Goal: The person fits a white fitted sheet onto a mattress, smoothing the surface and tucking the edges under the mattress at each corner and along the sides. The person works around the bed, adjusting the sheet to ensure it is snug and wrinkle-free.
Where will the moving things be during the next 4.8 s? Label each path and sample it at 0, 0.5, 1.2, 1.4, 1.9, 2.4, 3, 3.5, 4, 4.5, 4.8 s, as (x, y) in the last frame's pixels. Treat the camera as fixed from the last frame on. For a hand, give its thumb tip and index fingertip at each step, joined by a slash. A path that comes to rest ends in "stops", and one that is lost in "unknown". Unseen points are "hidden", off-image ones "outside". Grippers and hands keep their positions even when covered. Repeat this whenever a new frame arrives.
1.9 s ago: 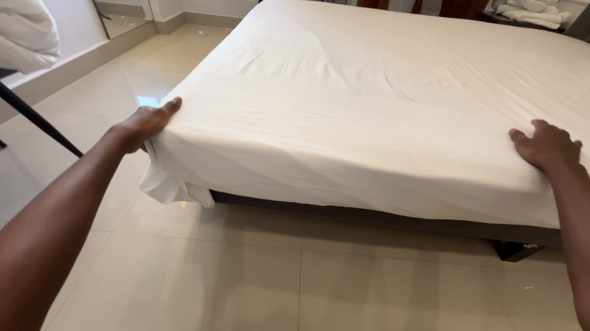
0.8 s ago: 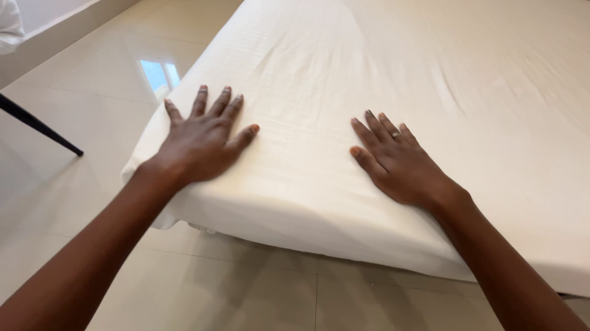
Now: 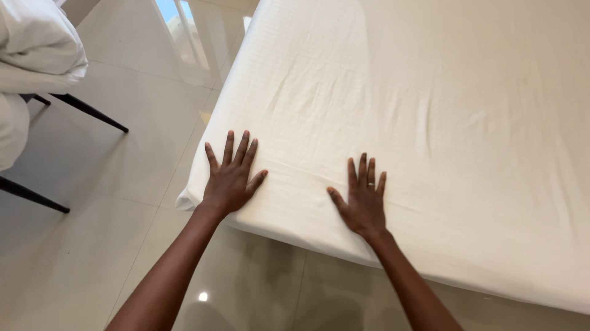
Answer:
white bed sheet: (406, 129) (406, 129) (406, 129) (406, 129) (406, 129) (406, 129) (406, 129) (406, 129) outside (375, 35) (369, 6)
left hand: (265, 172)/(254, 139) (257, 196)/(240, 155) (250, 189)/(239, 156) (254, 189)/(242, 157) (263, 213)/(247, 185) (283, 200)/(277, 156) (283, 103)/(316, 65) (285, 102)/(318, 68) (286, 104)/(321, 68) (293, 98)/(323, 61) (320, 82)/(343, 71)
right hand: (328, 190)/(352, 158) (305, 222)/(336, 176) (290, 218)/(325, 183) (293, 214)/(326, 179) (305, 225)/(333, 192) (314, 229)/(337, 195) (310, 216)/(335, 189) (306, 210)/(334, 185) (322, 86)/(350, 77) (345, 206)/(354, 236) (317, 111)/(336, 122)

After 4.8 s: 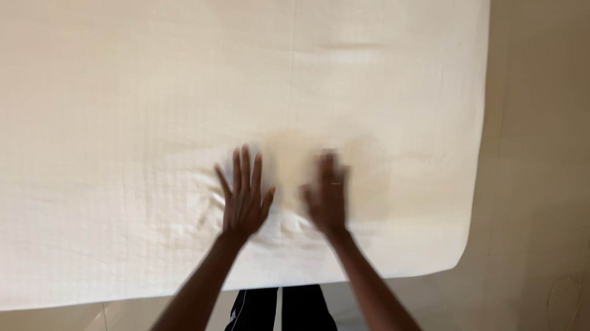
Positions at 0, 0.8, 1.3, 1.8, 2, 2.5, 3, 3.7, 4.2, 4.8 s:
white bed sheet: (244, 138) (261, 139) (256, 152) (251, 165) (251, 171) (256, 150) (274, 108) (261, 54) (250, 48) (261, 29)
left hand: (273, 186)/(254, 155) (202, 231)/(185, 203) (214, 211)/(195, 181) (217, 215)/(202, 183) (214, 216)/(199, 186) (215, 211)/(200, 182) (224, 175)/(212, 147) (233, 117)/(218, 84) (231, 112)/(214, 79) (225, 84)/(209, 45)
right hand: (308, 185)/(327, 158) (426, 188)/(452, 174) (421, 178)/(450, 166) (388, 178)/(413, 157) (386, 175)/(409, 152) (381, 173)/(403, 152) (397, 126)/(409, 120) (428, 53)/(442, 31) (424, 46)/(445, 24) (405, 31)/(419, 1)

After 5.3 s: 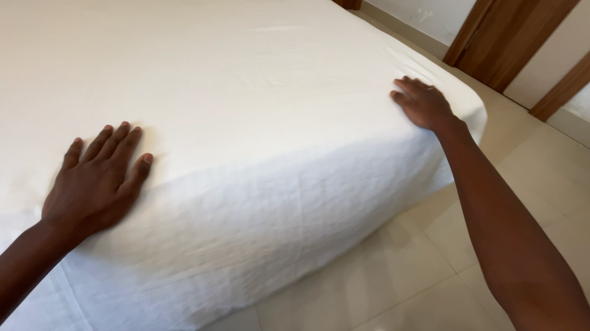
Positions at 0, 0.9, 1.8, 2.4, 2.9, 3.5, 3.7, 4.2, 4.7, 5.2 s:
white bed sheet: (217, 138) (164, 149) (134, 135) (75, 150) (71, 138) (68, 135) (72, 129) (69, 128) (81, 124) (69, 113)
left hand: (146, 163)/(131, 130) (153, 268)/(191, 240) (110, 297)/(108, 276) (87, 235)/(63, 187) (19, 184)/(9, 194) (23, 179)/(17, 186) (22, 194)/(2, 180) outside outside outside
right hand: (393, 94)/(397, 82) (411, 158)/(438, 143) (363, 207)/(364, 195) (232, 212)/(217, 185) (245, 176)/(266, 169) (249, 173)/(276, 172) (258, 168)/(281, 160) (362, 152)/(381, 125) (406, 133)/(404, 128) (423, 130)/(418, 124)

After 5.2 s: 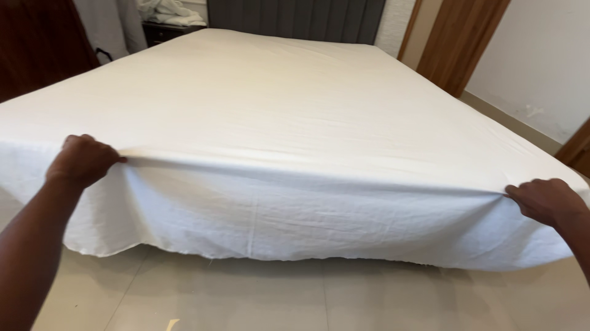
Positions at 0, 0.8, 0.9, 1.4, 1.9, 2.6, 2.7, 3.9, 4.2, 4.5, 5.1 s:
white bed sheet: (281, 147) (283, 147) (283, 146) (288, 146) (289, 146) (268, 143) (266, 143) (261, 136) (262, 136) stops
left hand: (106, 157)/(103, 157) (99, 151)/(92, 163) (102, 153)/(91, 163) (87, 150)/(72, 144) (72, 143)/(72, 151) (196, 170)/(189, 145) (211, 169)/(198, 153) (206, 168)/(194, 163) (238, 174)/(229, 153) (266, 161)/(264, 159) (265, 167)/(263, 166)
right hand: (521, 197)/(515, 193) (521, 199)/(524, 197) (520, 202)/(522, 197) (540, 212)/(558, 204) (546, 205)/(543, 208) (440, 196)/(456, 180) (420, 192)/(434, 178) (419, 185)/(432, 186) (375, 185)/(390, 170) (338, 168)/(347, 165) (339, 171)/(351, 175)

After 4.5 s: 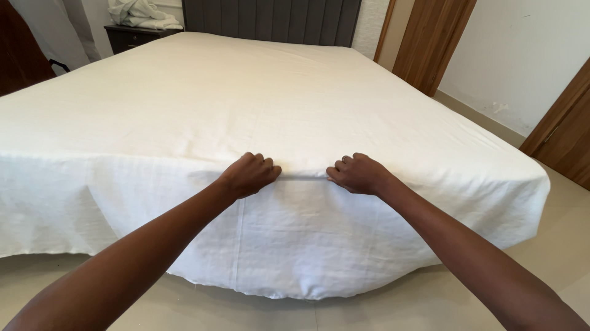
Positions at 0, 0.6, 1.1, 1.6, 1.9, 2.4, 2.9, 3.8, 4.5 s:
white bed sheet: (258, 152) (257, 154) (254, 157) (258, 152) (258, 157) (270, 154) (279, 154) (272, 149) (276, 148)
left hand: (262, 174)/(259, 173) (260, 180)/(259, 179) (176, 179)/(168, 171) (196, 219)/(205, 208) (250, 239)/(274, 222) (258, 256)/(275, 235) (268, 263)/(278, 229) (286, 251)/(273, 221) (285, 230)/(272, 224)
right hand: (334, 179)/(343, 175) (335, 181)/(346, 186) (347, 185)/(363, 179) (354, 199)/(366, 196) (348, 222)/(348, 215) (350, 244)/(340, 228) (340, 262)/(321, 228) (297, 256)/(293, 226) (291, 240)/(296, 217)

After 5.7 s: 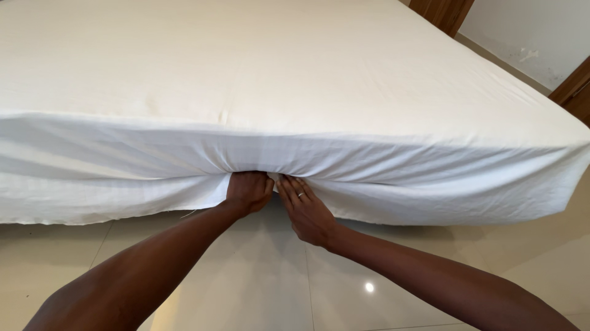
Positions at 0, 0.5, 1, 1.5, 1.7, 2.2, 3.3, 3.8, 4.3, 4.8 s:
white bed sheet: (267, 103) (265, 105) (264, 108) (264, 107) (265, 108) (264, 109) (266, 102) (262, 103) (259, 106) (257, 108)
left hand: (269, 183)/(260, 188) (261, 194)/(256, 184) (257, 202)/(256, 182) (256, 224)/(265, 190) (264, 222)/(264, 185) (271, 207)/(265, 181) (270, 184)/(269, 174) (271, 190)/(271, 177) (271, 198)/(270, 193) (249, 217)/(245, 181)
right hand: (295, 217)/(281, 183) (292, 207)/(285, 173) (278, 199)/(289, 177) (285, 197)/(288, 176) (285, 198)/(288, 176) (288, 200)/(289, 177) (288, 220)/(286, 177) (289, 203)/(287, 179) (295, 196)/(295, 183) (291, 201)/(295, 179)

